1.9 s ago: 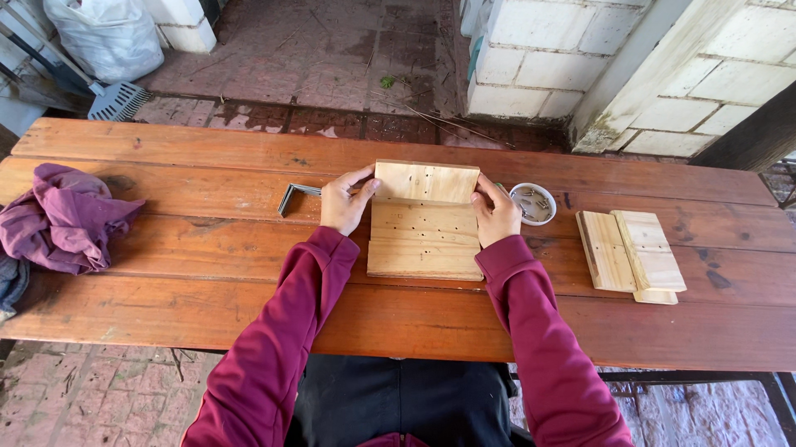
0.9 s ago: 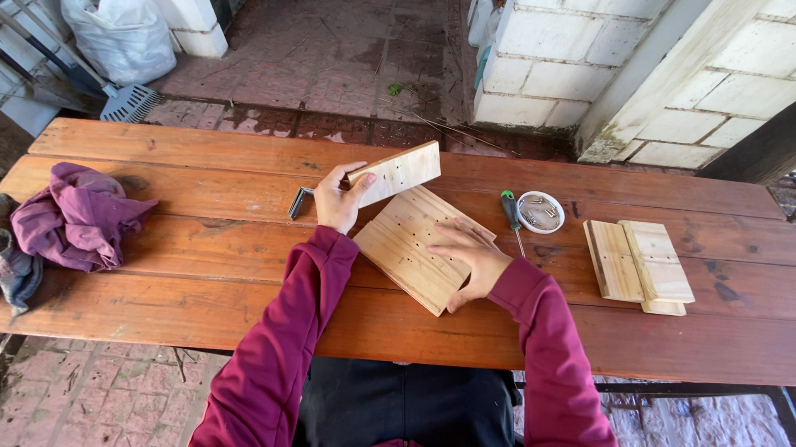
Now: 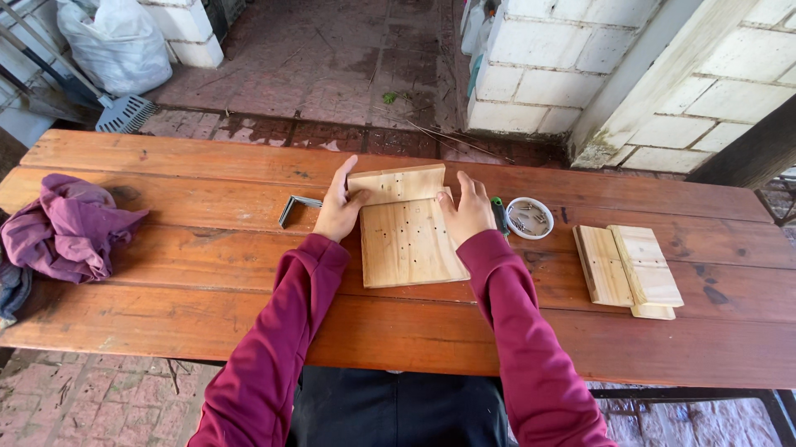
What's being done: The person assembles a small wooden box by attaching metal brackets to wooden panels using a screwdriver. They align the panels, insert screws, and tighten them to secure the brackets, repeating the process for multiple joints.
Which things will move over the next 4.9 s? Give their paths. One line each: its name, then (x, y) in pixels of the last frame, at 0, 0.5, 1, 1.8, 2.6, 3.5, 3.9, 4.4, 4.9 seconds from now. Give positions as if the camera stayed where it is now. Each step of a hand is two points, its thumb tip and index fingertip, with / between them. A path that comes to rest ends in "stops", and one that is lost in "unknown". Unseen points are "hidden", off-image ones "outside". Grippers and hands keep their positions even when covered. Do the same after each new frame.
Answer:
narrow wooden panel with holes: (397, 184) (407, 190) stops
left hand: (372, 185)/(356, 152) (366, 200)/(357, 159) (371, 194)/(366, 175) (368, 197)/(361, 183) (365, 206)/(355, 197) (368, 204)/(360, 190) stops
right hand: (438, 199)/(454, 176) (444, 206)/(460, 176) (448, 201)/(454, 186) (447, 203)/(454, 185) (444, 208)/(451, 196) (449, 208)/(454, 194) (449, 208)/(455, 197) (448, 208)/(455, 196) (449, 207)/(456, 191)

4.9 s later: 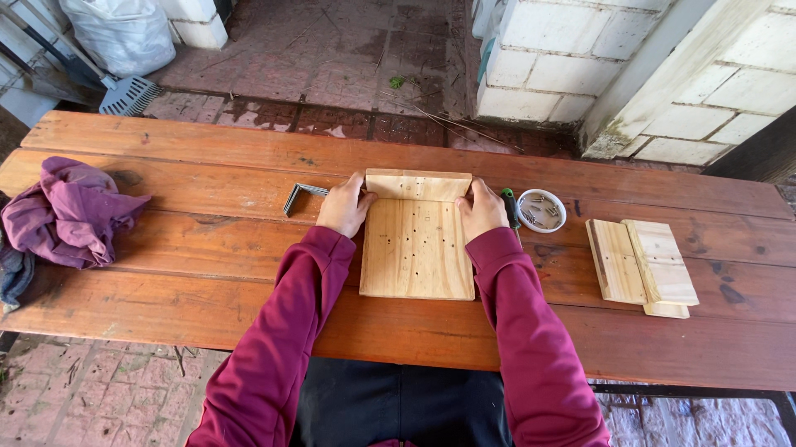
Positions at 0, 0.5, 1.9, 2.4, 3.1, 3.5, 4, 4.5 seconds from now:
narrow wooden panel with holes: (418, 185) (415, 174) (430, 226) stops
metal L-bracket: hidden hidden hidden hidden (294, 189) (370, 186) (427, 214) (430, 220)
left hand: (374, 196)/(369, 177) (373, 184)/(362, 155) (404, 242)/(396, 208) (297, 178)/(291, 179) (284, 191)/(286, 194) (354, 186)/(353, 186) (435, 198)/(431, 192) (429, 212)/(428, 205)
right hand: (458, 199)/(467, 182) (457, 185)/(467, 178) (546, 207)/(545, 202) (530, 194)/(537, 189) (526, 196)/(527, 197) (515, 188)/(519, 185) (458, 205)/(456, 199) (443, 218)/(439, 213)

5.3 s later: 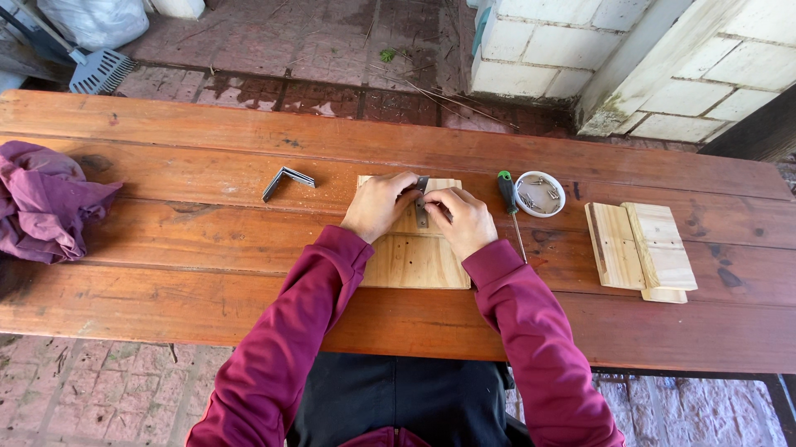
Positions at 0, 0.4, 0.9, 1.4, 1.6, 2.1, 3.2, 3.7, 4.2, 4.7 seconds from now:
green and black screwdriver: (514, 215) (514, 215) (514, 215) (514, 215) (514, 215) (514, 215) (511, 188) (454, 154) (449, 161) (430, 165)
left hand: (417, 194)/(418, 187) (415, 194)/(418, 187) (416, 194)/(418, 188) (414, 194)/(417, 187) (415, 195)/(417, 188) (415, 195)/(416, 186) (415, 196)/(415, 187) (404, 184)/(414, 168) (426, 202)/(432, 198) (427, 208)/(427, 201)
right hand: (429, 204)/(426, 199) (427, 207)/(422, 204) (422, 216)/(420, 213) (413, 222)/(425, 214) (416, 229)/(419, 208) (419, 222)/(420, 205) (502, 197)/(523, 181) (473, 141)/(511, 87) (468, 150)/(493, 97) (438, 159)/(426, 125)

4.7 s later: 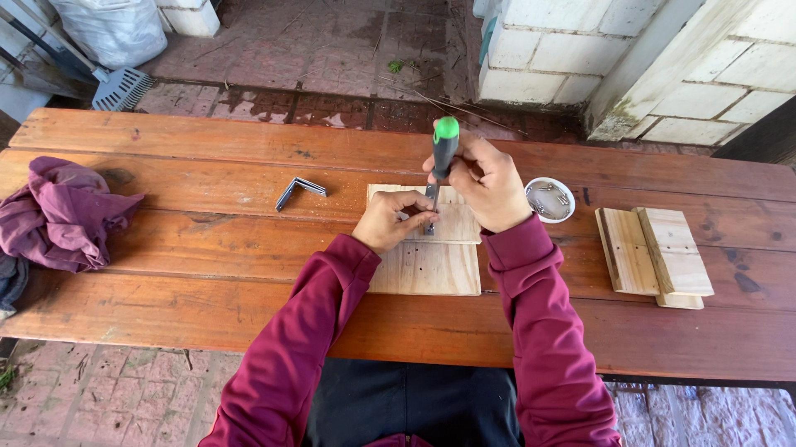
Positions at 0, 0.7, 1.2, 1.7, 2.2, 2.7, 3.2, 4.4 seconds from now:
right hand: (446, 168)/(434, 136) (431, 164)/(421, 147) (430, 174)/(421, 131) (427, 167)/(416, 144) (429, 165)/(417, 135) (434, 169)/(419, 162) (430, 175)/(447, 161) (434, 172)/(416, 156)

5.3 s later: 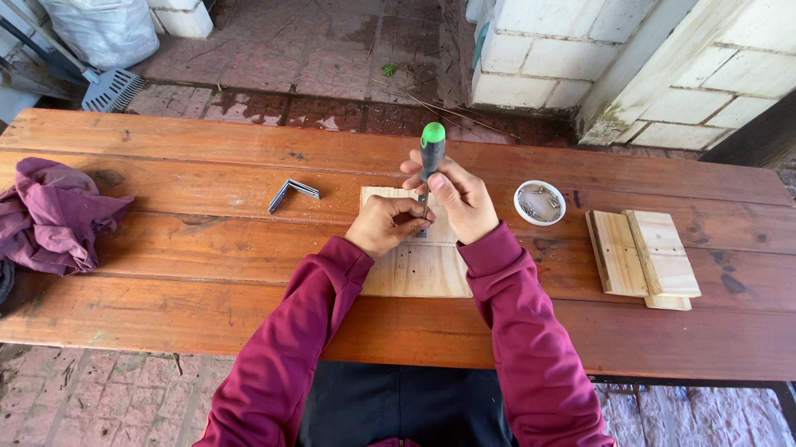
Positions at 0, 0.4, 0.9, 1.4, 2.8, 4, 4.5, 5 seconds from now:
green and black screwdriver: (428, 176) (427, 174) (438, 175) (434, 174) (415, 176) (426, 169) (484, 151) (463, 159)
left hand: (432, 224)/(431, 219) (430, 223)/(432, 221) (432, 226)/(433, 224) (430, 218)/(430, 211) (429, 221)/(426, 214) (428, 220)/(432, 217) (405, 201)/(407, 195) (411, 215)/(414, 198)
right hand: (427, 175)/(409, 158) (417, 179)/(434, 167) (424, 180)/(426, 164) (414, 176)/(438, 168) (418, 175)/(394, 173) (406, 168)/(426, 161) (490, 143)/(472, 129) (493, 163)/(460, 139)

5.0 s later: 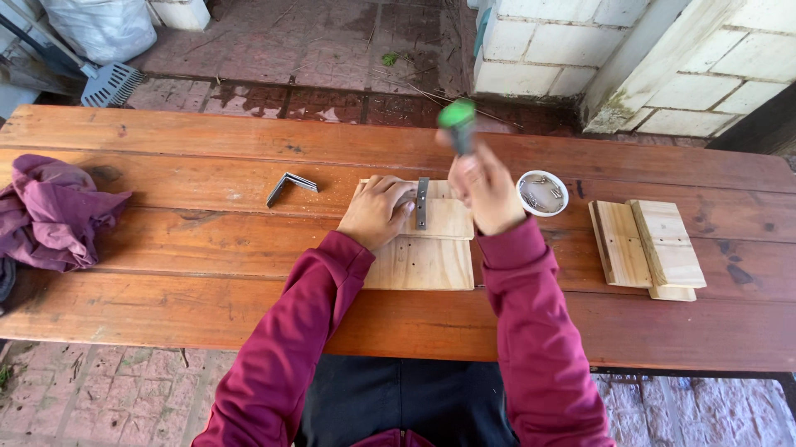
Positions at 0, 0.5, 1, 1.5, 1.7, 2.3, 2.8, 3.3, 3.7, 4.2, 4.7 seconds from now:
green and black screwdriver: (463, 149) (475, 208) (502, 205) (459, 210) (462, 199) (495, 184) (472, 210) (465, 230) (491, 190) (492, 187) (481, 192)
right hand: (492, 153)/(459, 129) (476, 217)/(476, 211) (494, 204)/(490, 203) (485, 212)/(485, 206) (490, 203)/(492, 195) (511, 203)/(512, 194) (498, 217)/(503, 213) (505, 214)/(502, 216) (515, 205)/(511, 200) (512, 204)/(508, 202) (504, 205)/(505, 204)

